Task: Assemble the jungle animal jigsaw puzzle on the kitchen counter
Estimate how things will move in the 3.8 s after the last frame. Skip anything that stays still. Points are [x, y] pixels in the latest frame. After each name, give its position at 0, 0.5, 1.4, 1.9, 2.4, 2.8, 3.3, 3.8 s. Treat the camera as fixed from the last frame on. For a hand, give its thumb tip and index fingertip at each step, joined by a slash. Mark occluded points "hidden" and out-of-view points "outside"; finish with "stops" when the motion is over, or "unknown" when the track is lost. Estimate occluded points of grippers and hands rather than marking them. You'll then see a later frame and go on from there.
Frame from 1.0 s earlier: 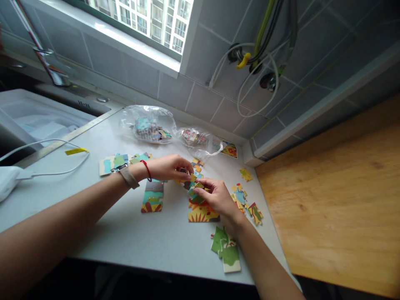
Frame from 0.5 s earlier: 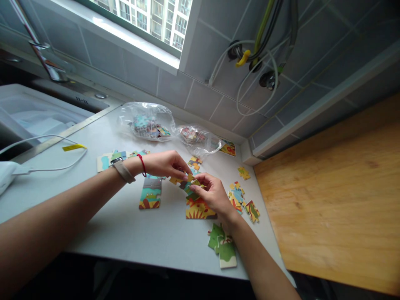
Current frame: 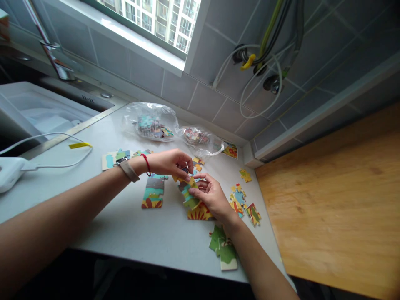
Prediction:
green and yellow puzzle strip: [188, 191] [183, 197] [180, 192] [179, 193] [177, 195] [177, 192] stops
left hand: [192, 182]/[190, 177] [185, 183]/[186, 179] [187, 178]/[187, 175] [182, 179]/[186, 175] [182, 178]/[193, 174] [179, 168]/[184, 167] [169, 168]/[181, 160] [172, 166]/[180, 159]
right hand: [188, 190]/[191, 179] [185, 193]/[189, 195] [185, 206]/[182, 196] [182, 208]/[179, 199] [180, 208]/[178, 195] stops

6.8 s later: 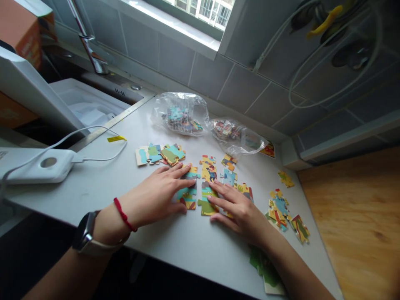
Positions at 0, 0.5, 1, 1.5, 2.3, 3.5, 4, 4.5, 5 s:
left hand: [184, 209]/[195, 183] [182, 207]/[197, 186] [183, 206]/[198, 188] [182, 208]/[197, 190] [185, 209]/[198, 186] [185, 208]/[202, 173] [188, 210]/[200, 175] [189, 216]/[200, 179] [199, 212]/[202, 182]
right hand: [213, 216]/[206, 199] [214, 214]/[209, 202] [212, 213]/[206, 205] [212, 216]/[208, 204] [213, 217]/[209, 204] [211, 216]/[205, 196] [213, 217]/[209, 199] [248, 179]/[244, 175] [245, 180]/[240, 177]

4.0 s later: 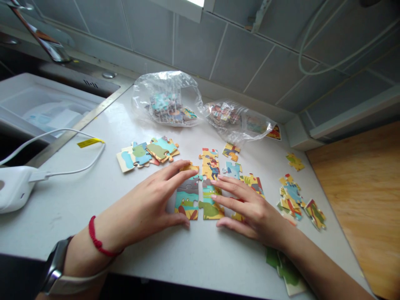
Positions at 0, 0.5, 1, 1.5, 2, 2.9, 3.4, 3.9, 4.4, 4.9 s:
green and yellow puzzle strip: [211, 187] [212, 188] [212, 188] [212, 188] [210, 176] [213, 164] stops
hippo and crocodile puzzle section: [188, 193] [188, 194] [187, 195] [187, 195] [187, 195] [187, 195] [187, 198] [187, 195] [184, 201] [182, 208]
teal and green puzzle edge piece: [162, 148] [162, 148] [162, 148] [162, 148] [169, 157] [218, 218] [208, 209] [207, 208] [205, 212] [205, 218]
left hand: [190, 216]/[198, 173] [191, 223]/[199, 178] [202, 218]/[202, 181] [172, 172]/[173, 159] [165, 168]/[169, 161] [188, 179]/[191, 181] [188, 215]/[203, 191] [190, 213]/[201, 194] [187, 219]/[197, 194] [179, 208]/[193, 189]
right hand: [219, 219]/[213, 199] [257, 171]/[251, 166] [252, 172]/[246, 169] [230, 217]/[221, 204] [228, 203]/[212, 199] [228, 212]/[219, 198] [215, 222]/[206, 203] [218, 220]/[208, 206] [218, 228]/[207, 211] [218, 235]/[205, 217]

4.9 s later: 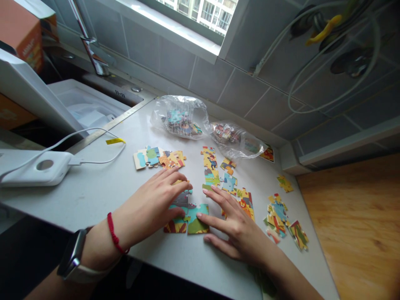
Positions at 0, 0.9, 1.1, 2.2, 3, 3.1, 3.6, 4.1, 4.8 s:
hippo and crocodile puzzle section: [179, 208] [179, 206] [178, 205] [181, 208] [180, 212] [180, 214] [177, 219] [176, 229] [176, 228]
teal and green puzzle edge piece: [198, 219] [197, 218] [196, 218] [199, 221] [199, 224] [198, 227] [197, 231] [197, 242] [198, 243]
hippo head puzzle piece: hidden hidden hidden [168, 161] [171, 164] [172, 165] [171, 164] [184, 169] [204, 214]
orange leopard puzzle piece: [173, 158] [173, 158] [173, 158] [175, 166] [180, 183] stops
left hand: [177, 207]/[191, 192] [180, 206]/[185, 168] [179, 204]/[182, 167] [175, 175]/[173, 155] [168, 167]/[173, 157] [167, 167]/[174, 160] [167, 169]/[174, 157] [187, 178]/[186, 164] [196, 216]/[198, 207]
right hand: [207, 236]/[198, 218] [206, 239]/[194, 222] [206, 239]/[194, 222] [208, 234]/[202, 223] [208, 237]/[202, 227] [207, 241]/[202, 228] [207, 247]/[201, 229] [208, 266]/[201, 232] [211, 227]/[202, 214]

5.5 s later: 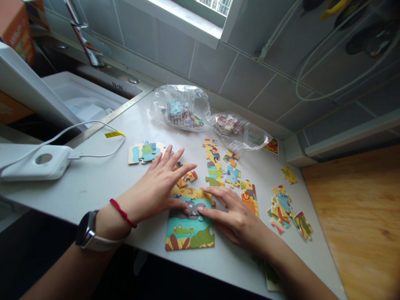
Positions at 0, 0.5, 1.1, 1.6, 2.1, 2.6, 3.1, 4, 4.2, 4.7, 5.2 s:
orange leopard puzzle piece: [188, 177] [188, 177] [188, 177] [184, 174] [184, 174] [183, 179] [182, 182] [183, 176] [186, 175] [197, 180] [199, 184]
left hand: [186, 206]/[194, 168] [188, 208]/[195, 172] [187, 184]/[191, 171] [184, 177]/[190, 167] [183, 178]/[191, 164] [186, 166]/[186, 166] [182, 159]/[178, 164] [173, 181]/[185, 183] [175, 181]/[186, 184] [183, 184]/[196, 180] [189, 190]/[196, 194]
right hand: [214, 215]/[198, 211] [216, 213]/[199, 210] [233, 196]/[222, 186] [231, 193]/[222, 186] [227, 197]/[217, 188] [214, 244]/[202, 216] [214, 245]/[202, 217] [214, 244]/[202, 216] [215, 244]/[202, 216] [214, 246]/[200, 218] [212, 248]/[197, 220]

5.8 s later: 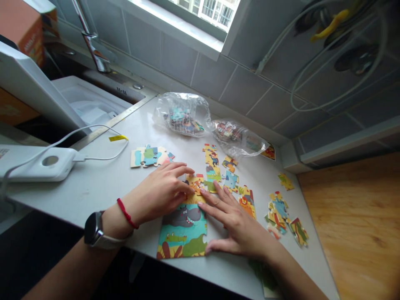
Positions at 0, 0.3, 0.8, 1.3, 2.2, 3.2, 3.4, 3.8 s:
blue puzzle piece with green foliage: [150, 155] [150, 155] [150, 155] [150, 155] [152, 159] [157, 160] [149, 146] [162, 165]
left hand: [185, 190]/[195, 196] [184, 190]/[193, 196] [190, 216]/[198, 192] [187, 201]/[193, 186] [159, 164]/[167, 151] [171, 171]/[176, 144] [164, 157]/[160, 131] [168, 175]/[174, 160]
right hand: [206, 252]/[197, 205] [202, 250]/[195, 203] [197, 252]/[196, 196] [177, 262]/[194, 199] [254, 286]/[248, 281] [227, 245]/[217, 238] [223, 242]/[215, 233] [224, 242]/[214, 234]

